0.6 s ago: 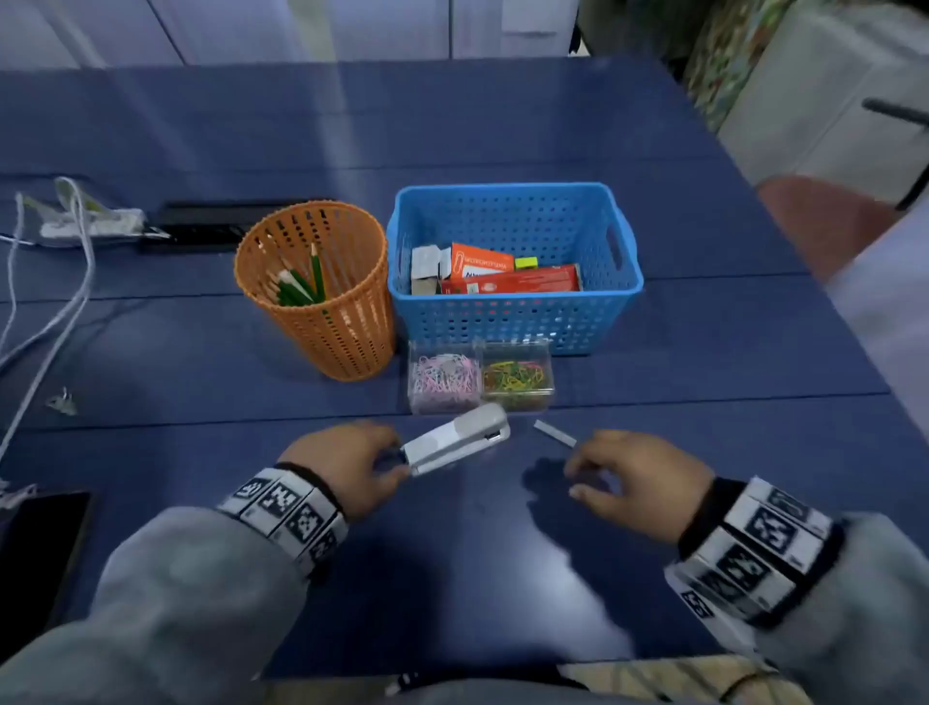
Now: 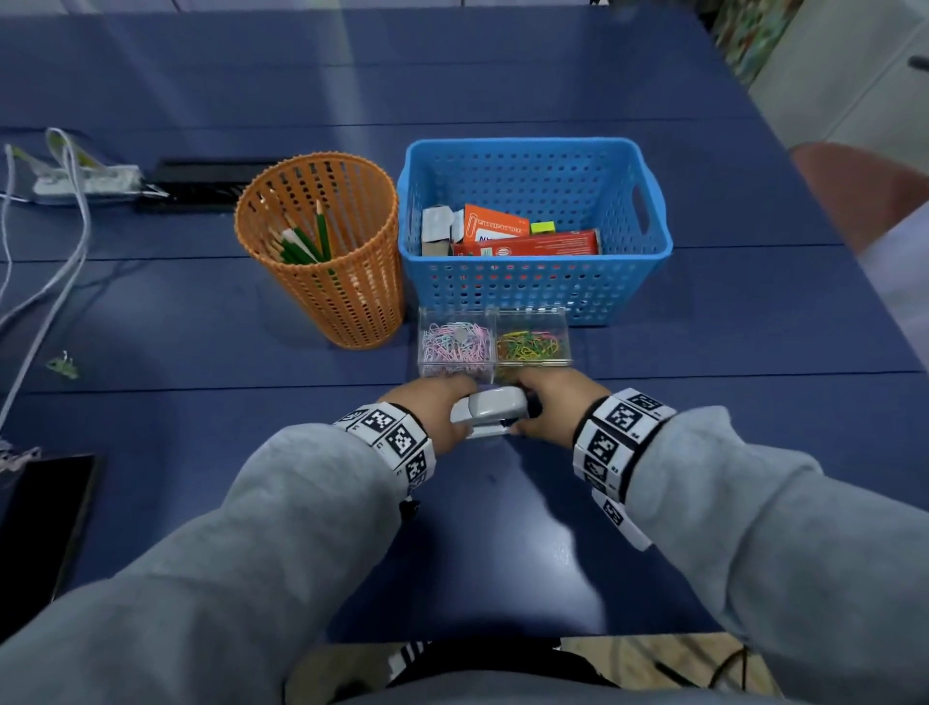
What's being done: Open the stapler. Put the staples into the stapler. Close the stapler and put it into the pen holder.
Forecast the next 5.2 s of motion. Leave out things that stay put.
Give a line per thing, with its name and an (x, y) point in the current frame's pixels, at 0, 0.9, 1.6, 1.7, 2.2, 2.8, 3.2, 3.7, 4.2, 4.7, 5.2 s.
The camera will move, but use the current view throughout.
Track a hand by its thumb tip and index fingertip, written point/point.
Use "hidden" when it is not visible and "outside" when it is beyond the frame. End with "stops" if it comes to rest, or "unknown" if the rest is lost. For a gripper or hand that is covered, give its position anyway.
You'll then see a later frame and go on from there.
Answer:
white stapler: (489, 410) (437, 422) (442, 421) (442, 420) (441, 421) (439, 420) (436, 420) (459, 410) (499, 406) (540, 412) (536, 417)
strip of staples: hidden hidden (569, 406) (570, 410) (542, 400) (529, 400) hidden hidden hidden hidden hidden
left hand: (472, 428)/(475, 400) (361, 432)/(361, 416) (367, 438)/(373, 415) (367, 438)/(373, 415) (368, 437)/(373, 418) (368, 434)/(373, 412) (367, 432)/(374, 408) (398, 403)/(409, 379) (468, 391)/(475, 365) (524, 422)/(536, 396) (502, 435)/(513, 404)
right hand: (512, 430)/(501, 390) (511, 435)/(512, 406) (577, 424)/(584, 408) (584, 420)/(587, 415) (549, 406)/(543, 397) (523, 399)/(522, 395) (510, 408)/(516, 398) (515, 420)/(521, 413) (544, 433)/(549, 416) (554, 439)/(568, 426) (554, 405)/(570, 415)

